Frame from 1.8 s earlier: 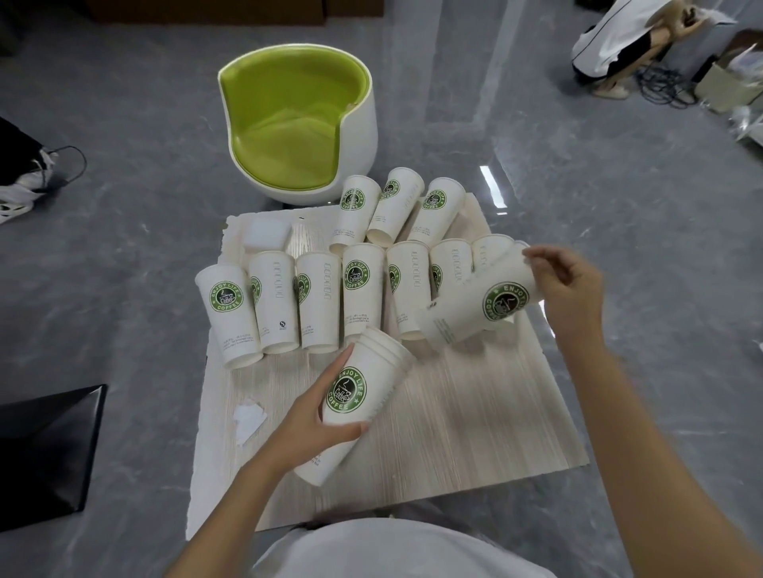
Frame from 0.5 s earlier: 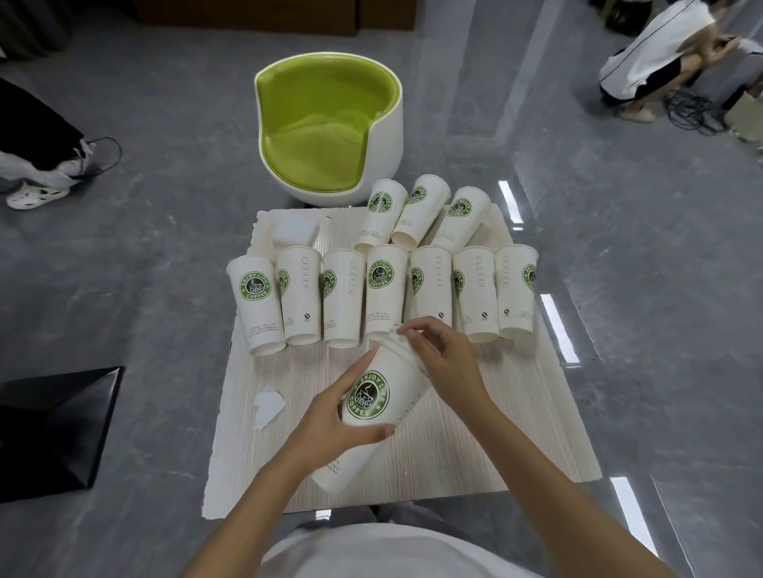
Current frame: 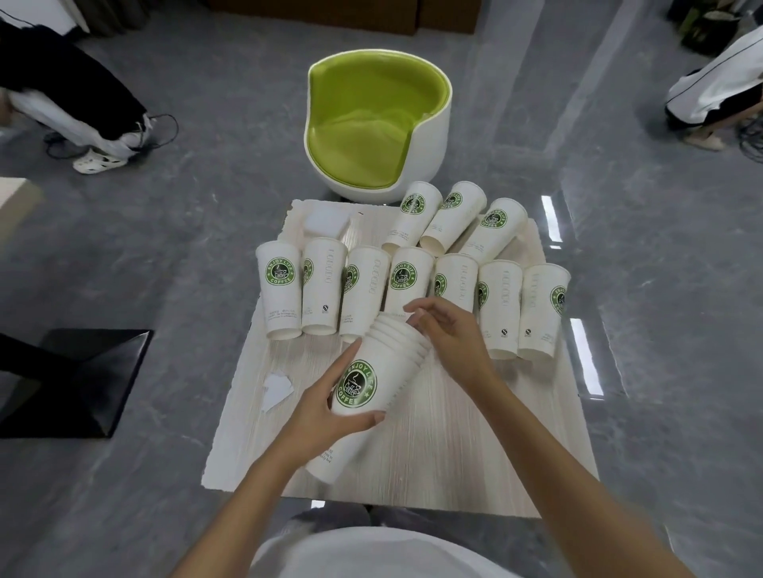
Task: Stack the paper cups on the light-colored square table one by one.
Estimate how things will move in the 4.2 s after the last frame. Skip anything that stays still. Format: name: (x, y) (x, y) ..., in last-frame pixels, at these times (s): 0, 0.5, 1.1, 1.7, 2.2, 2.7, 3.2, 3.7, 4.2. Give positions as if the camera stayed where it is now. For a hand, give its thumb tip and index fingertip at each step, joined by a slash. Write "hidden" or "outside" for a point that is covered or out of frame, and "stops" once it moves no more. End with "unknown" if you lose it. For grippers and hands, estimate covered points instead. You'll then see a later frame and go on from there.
stack of white paper cups: (364, 396) (312, 383) (228, 342) (212, 321) (200, 325) (211, 335) (223, 329) (240, 327) (243, 337)
white paper cup with green logo: (281, 290) (281, 290) (281, 290) (288, 296) (281, 276) (288, 227) (287, 251) (280, 265) (280, 278)
left hand: (381, 419)/(362, 341) (327, 401)/(303, 331) (246, 358)/(226, 297) (229, 334)/(209, 281) (217, 341)/(191, 285) (225, 352)/(208, 293) (237, 348)/(222, 286) (256, 344)/(242, 280) (266, 338)/(249, 275)
right hand: (418, 315)/(404, 312) (373, 297)/(358, 296) (296, 241)/(287, 245) (263, 247)/(261, 254) (271, 223)/(258, 229) (311, 176)/(296, 172) (295, 210)/(276, 206) (270, 251)/(254, 251) (270, 260)/(253, 262)

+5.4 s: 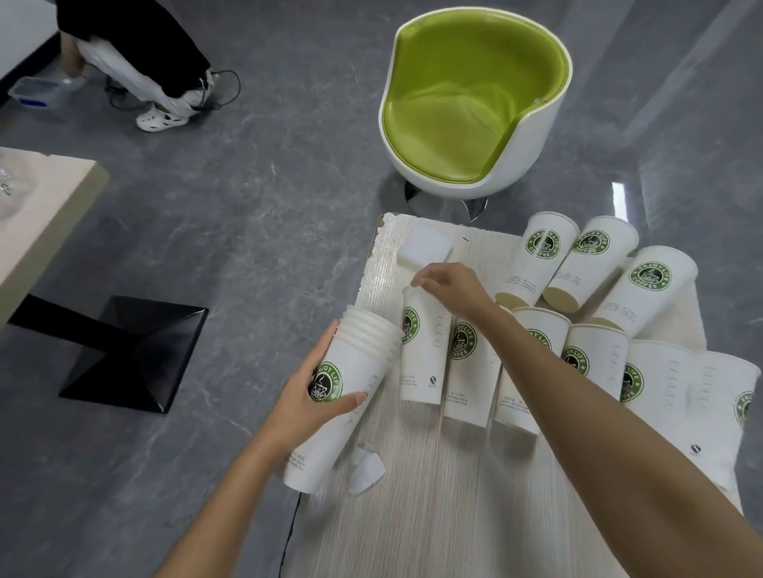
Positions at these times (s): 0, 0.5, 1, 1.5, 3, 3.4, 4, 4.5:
stack of white paper cups: (340, 398) (329, 405) (330, 414) (347, 413) (380, 415) (382, 407) (381, 395) (373, 393)
white paper cup with green logo: (424, 344) (418, 339) (450, 287) (426, 306) (427, 335) hidden hidden hidden
left hand: (362, 399)/(338, 326) (350, 404)/(324, 332) (352, 421)/(337, 340) (369, 426)/(359, 338) (409, 423)/(393, 334) (409, 418)/(388, 332) (403, 406)/(383, 327) (392, 404)/(376, 324)
right hand: (420, 281)/(411, 287) (423, 274)/(410, 280) (489, 227)/(472, 224) (464, 267)/(448, 263) (434, 326)/(415, 324) (476, 296)/(461, 294) stops

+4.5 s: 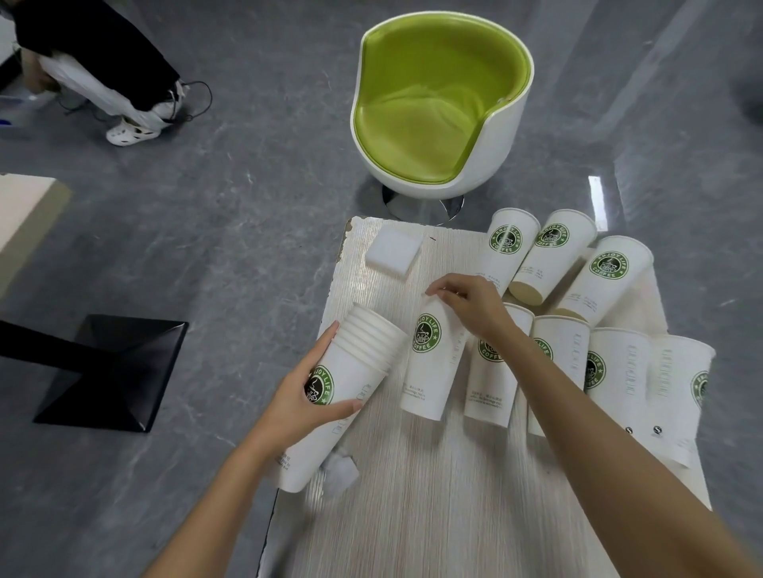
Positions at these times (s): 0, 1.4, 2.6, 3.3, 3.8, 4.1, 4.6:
stack of white paper cups: (337, 397) (349, 413) (392, 408) (398, 399) (388, 397) (377, 401) (373, 404)
white paper cup with green logo: (434, 355) (420, 324) hidden hidden hidden hidden hidden
white paper cup with green logo: (495, 367) (495, 367) (495, 367) (497, 365) (494, 366) (498, 349) (512, 305)
left hand: (358, 406)/(338, 328) (372, 428)/(361, 338) (418, 422)/(405, 333) (421, 411)/(402, 329) (412, 412)/(395, 329) (399, 418)/(385, 333) (391, 429)/(385, 339)
right hand: (441, 293)/(428, 297) (445, 292)/(431, 289) (484, 313)/(469, 307) (501, 304)/(492, 306) (504, 308)/(494, 312) (526, 291)/(512, 291) (571, 258)/(555, 247)

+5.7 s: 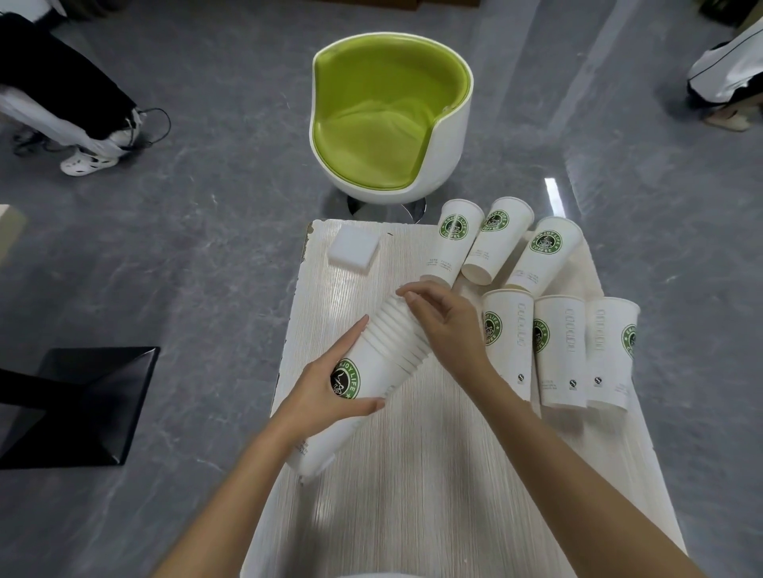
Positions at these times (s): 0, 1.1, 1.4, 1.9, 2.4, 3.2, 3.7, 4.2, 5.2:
stack of white paper cups: (360, 384) (403, 380) (413, 379) (412, 373) (401, 375) (367, 391) (373, 400) (377, 402) (403, 400)
white paper cup with green logo: (409, 306) (456, 300) hidden hidden hidden hidden hidden hidden hidden
white paper cup with green logo: (508, 343) (508, 343) (508, 343) (509, 347) (493, 355) (497, 305) (478, 292) (447, 313) (462, 317)
left hand: (384, 403)/(366, 318) (429, 396)/(408, 313) (437, 392)/(413, 313) (436, 384)/(411, 309) (425, 386)/(401, 311) (390, 404)/(372, 326) (396, 418)/(382, 333) (402, 417)/(385, 332) (432, 415)/(414, 330)
right hand: (410, 297)/(398, 295) (455, 291)/(446, 287) (500, 283)/(491, 282) (497, 292)/(487, 294) (494, 296)/(481, 300) (541, 257)/(522, 249) (526, 250)/(511, 238) (472, 290)/(458, 285) (470, 314)/(457, 307)

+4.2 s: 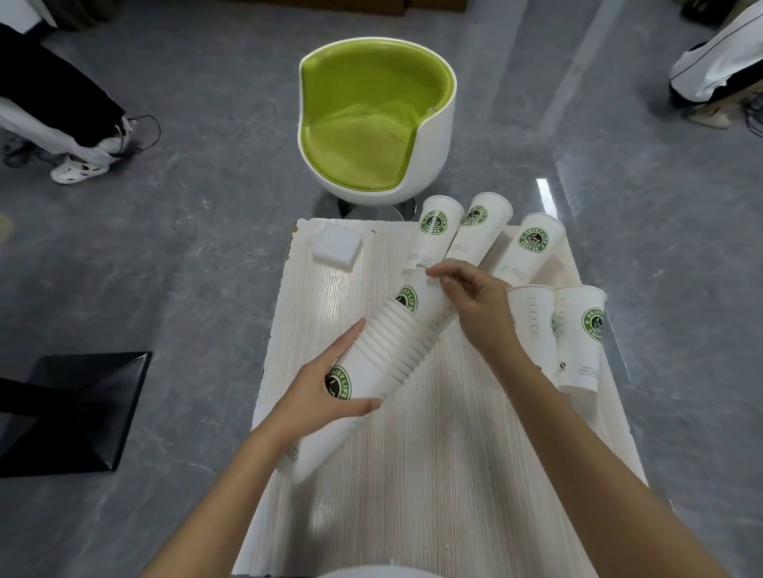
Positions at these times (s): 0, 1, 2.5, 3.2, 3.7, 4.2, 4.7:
stack of white paper cups: (354, 390) (379, 386) (420, 361) (417, 361) (410, 365) (393, 372) (375, 384)
white paper cup with green logo: (420, 301) (437, 304) hidden hidden hidden hidden hidden
white paper cup with green logo: (534, 331) (534, 331) (535, 338) (519, 348) (501, 354) (497, 320) (510, 276)
left hand: (378, 404)/(362, 322) (407, 401)/(389, 319) (441, 374)/(421, 302) (439, 375)/(416, 304) (431, 376)/(410, 304) (412, 387)/(396, 313) (394, 403)/(382, 324)
right hand: (444, 279)/(429, 273) (442, 301)/(428, 295) (528, 282)/(518, 279) (514, 293)/(498, 295) (506, 299)/(490, 300) (526, 271)/(507, 272) (571, 240)/(548, 230)

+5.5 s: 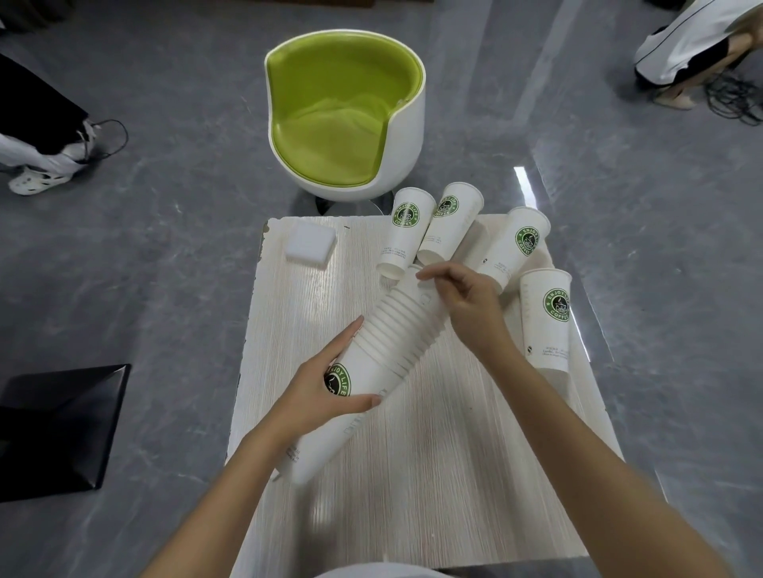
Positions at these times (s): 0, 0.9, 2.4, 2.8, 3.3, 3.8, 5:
stack of white paper cups: (359, 384) (390, 386) (454, 350) (447, 350) (435, 353) (404, 368) (359, 382)
white paper cup with green logo: (420, 290) (449, 298) hidden hidden hidden hidden hidden
white paper cup with green logo: (546, 319) (546, 319) (548, 321) (546, 327) (534, 321) (534, 290) (424, 286)
left hand: (378, 402)/(361, 320) (419, 400)/(398, 317) (472, 364)/(456, 295) (465, 365)/(449, 296) (457, 369)/(438, 298) (423, 386)/(407, 311) (378, 403)/(361, 321)
right hand: (442, 280)/(421, 278) (456, 298)/(441, 295) (555, 259)/(543, 261) (547, 274)/(531, 275) (557, 266)/(541, 266) (580, 244)/(557, 238) (439, 279)/(420, 277)

